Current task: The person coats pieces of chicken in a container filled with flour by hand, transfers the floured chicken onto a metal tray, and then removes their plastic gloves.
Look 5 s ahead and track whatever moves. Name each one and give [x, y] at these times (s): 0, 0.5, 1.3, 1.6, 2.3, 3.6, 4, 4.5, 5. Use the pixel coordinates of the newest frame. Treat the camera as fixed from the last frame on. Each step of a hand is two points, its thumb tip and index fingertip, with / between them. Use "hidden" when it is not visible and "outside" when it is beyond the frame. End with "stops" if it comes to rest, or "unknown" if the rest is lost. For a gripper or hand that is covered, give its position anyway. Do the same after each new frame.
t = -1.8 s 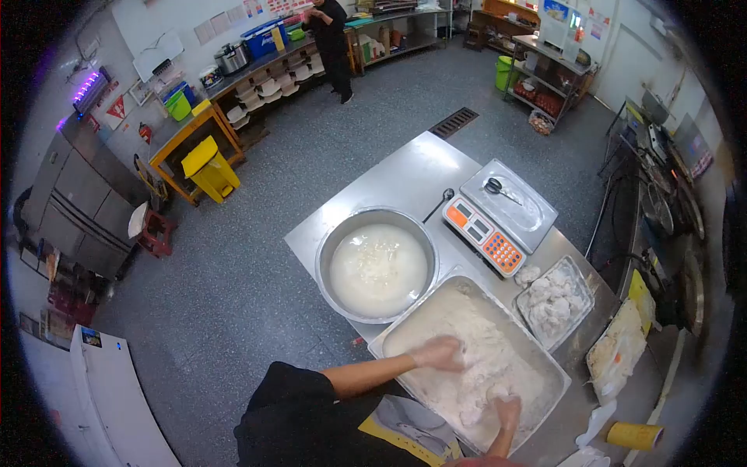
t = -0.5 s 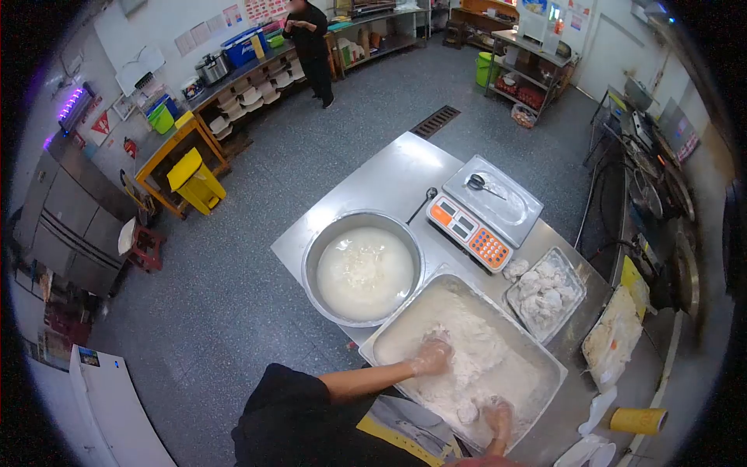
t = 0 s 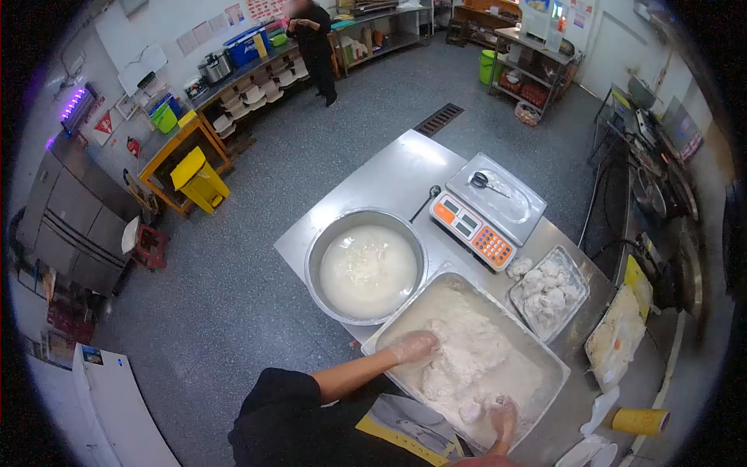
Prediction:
floured chicken piece: hidden [431, 333] [555, 293] [592, 262] hidden hidden hidden hidden hidden
floured chicken piece: [498, 402] [498, 396] [501, 414] [514, 418] [595, 296] hidden hidden hidden hidden
left hand: [436, 353]/[431, 347] [438, 355]/[434, 350] [562, 296]/[554, 287] [596, 267]/[589, 261] [528, 266]/[529, 264] [441, 372]/[440, 362] [437, 374]/[428, 363] [439, 374]/[440, 372] [427, 381]/[435, 372]
right hand: [493, 408]/[500, 400] [490, 405]/[493, 398] [492, 422]/[498, 419] [505, 424]/[510, 419] [595, 316]/[600, 305] [478, 400]/[484, 397] [469, 409]/[482, 401] [476, 415]/[481, 399] [462, 412]/[473, 400]

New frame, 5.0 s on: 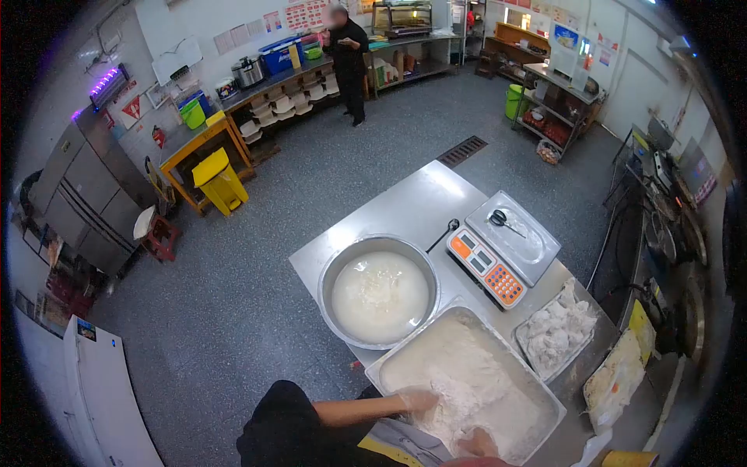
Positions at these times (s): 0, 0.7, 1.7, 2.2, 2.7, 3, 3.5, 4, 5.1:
floured chicken piece: hidden hidden [492, 416] [497, 416] [491, 414] [523, 418] [594, 350] hidden hidden
floured chicken piece: hidden hidden hidden hidden [480, 399] [503, 382] [569, 324] hidden hidden
left hand: [425, 409]/[434, 402] [419, 407]/[428, 399] [446, 386]/[452, 382] [467, 387]/[474, 383] [478, 405]/[484, 399] [496, 397]/[504, 390] [567, 333]/[566, 324] [538, 345]/[541, 335] [438, 373]/[445, 366]
right hand: [456, 442]/[468, 432] [463, 447]/[480, 435] [486, 425]/[502, 415] [486, 427]/[504, 414] [489, 423]/[502, 413] [513, 435]/[530, 427] [585, 356]/[589, 354] [572, 377]/[573, 370] [481, 430]/[487, 425]

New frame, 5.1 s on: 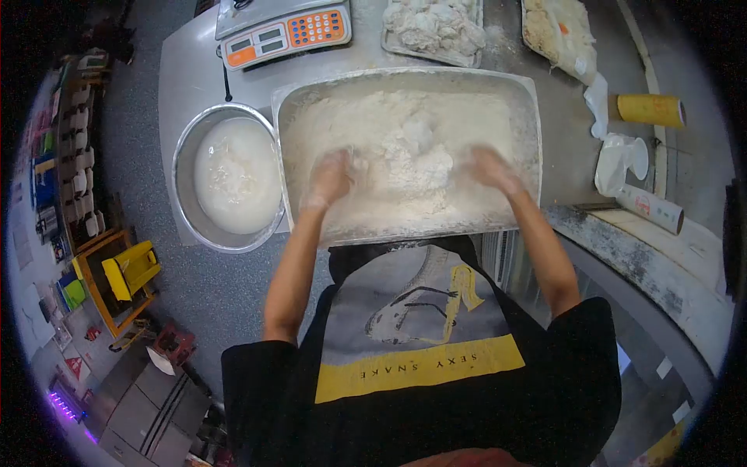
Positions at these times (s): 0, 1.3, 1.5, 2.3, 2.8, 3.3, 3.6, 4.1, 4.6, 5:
floured chicken piece: hidden hidden hidden hidden hidden hidden [337, 193] [337, 190] [339, 165] [398, 142]
floured chicken piece: hidden hidden hidden hidden hidden hidden hidden hidden [481, 154] [453, 141]
left hand: [351, 167]/[350, 153] [425, 133]/[426, 120] [428, 140]/[427, 127] [413, 148]/[411, 146] [341, 196]/[338, 194] [324, 209]/[322, 197] [328, 212]/[325, 195] [333, 210]/[323, 193] [342, 175]/[332, 166] [395, 155]/[392, 134]
right hand: [460, 168]/[462, 156] [433, 169]/[431, 150] [436, 184]/[434, 163] [460, 162]/[461, 152] [451, 178]/[449, 175] [481, 168]/[484, 155] [479, 155]/[480, 145] [459, 171]/[453, 162] [486, 157]/[486, 148] [458, 152]/[454, 139]

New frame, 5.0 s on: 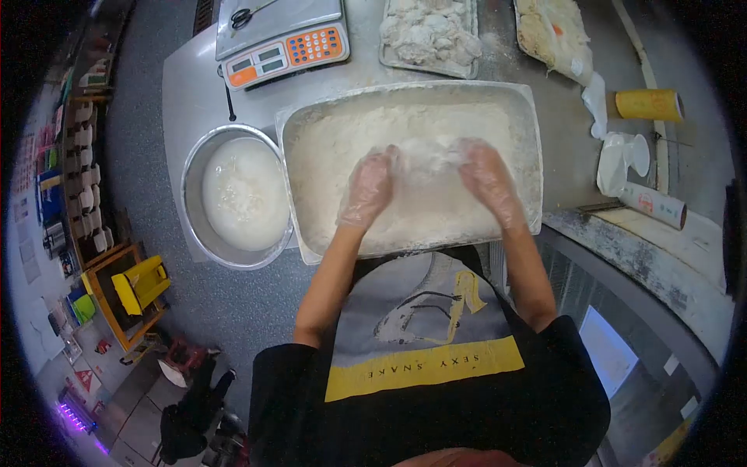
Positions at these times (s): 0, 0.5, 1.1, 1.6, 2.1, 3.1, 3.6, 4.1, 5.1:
floured chicken piece: [400, 159] [405, 158] [424, 127] outside hidden hidden hidden hidden hidden
floured chicken piece: [453, 155] [476, 158] [475, 133] outside hidden hidden hidden hidden hidden
floured chicken piece: hidden hidden hidden hidden hidden hidden [410, 153] [433, 152] [467, 5]
left hand: [397, 171]/[394, 151] [408, 174]/[411, 156] [430, 141]/[422, 127] [434, 10]/[427, 7] [403, 31]/[398, 24] [403, 177]/[407, 179] [380, 193]/[356, 190] [354, 226]/[343, 227] [351, 222]/[337, 215]
right hand: [458, 165]/[454, 153] [478, 169]/[475, 159] [479, 140]/[474, 123] [467, 14]/[467, 4] [472, 46]/[473, 41] [423, 183]/[415, 178] [445, 141]/[454, 122] [434, 151]/[437, 133] [473, 25]/[476, 9]

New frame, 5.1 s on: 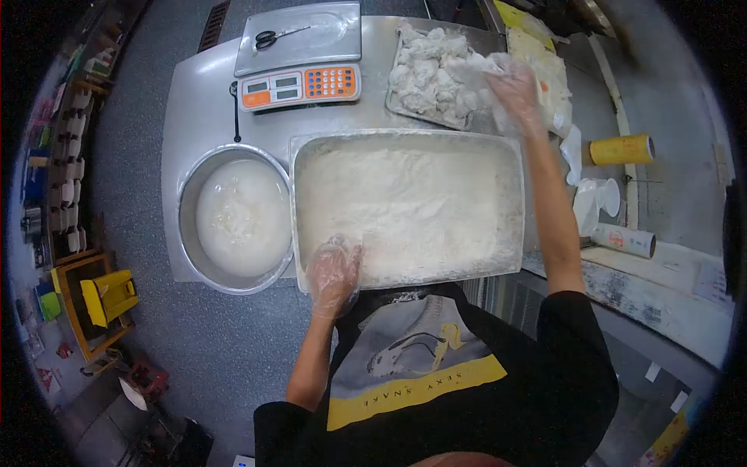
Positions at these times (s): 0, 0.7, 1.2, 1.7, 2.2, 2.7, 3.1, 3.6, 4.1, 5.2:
crumpled clear plastic gloves: hidden hidden hidden [389, 196] [247, 311] [252, 355] [218, 350] [178, 339] [149, 265] [89, 273]
left hand: [355, 254]/[341, 247] [415, 193]/[419, 197] [413, 174]/[417, 177] [406, 200]/[408, 192] [229, 350]/[222, 332] [237, 375]/[236, 372] [199, 407]/[197, 401] outside/[190, 462] outside/[140, 464] [96, 394]/[100, 397]
right hand: [482, 85]/[486, 70] [426, 231]/[423, 215] [450, 223]/[439, 203] [441, 182]/[423, 163] [290, 380]/[277, 374] [247, 389]/[237, 385] [220, 396]/[200, 394] [174, 403]/[168, 403] [143, 335]/[140, 321] [60, 308]/[67, 306]

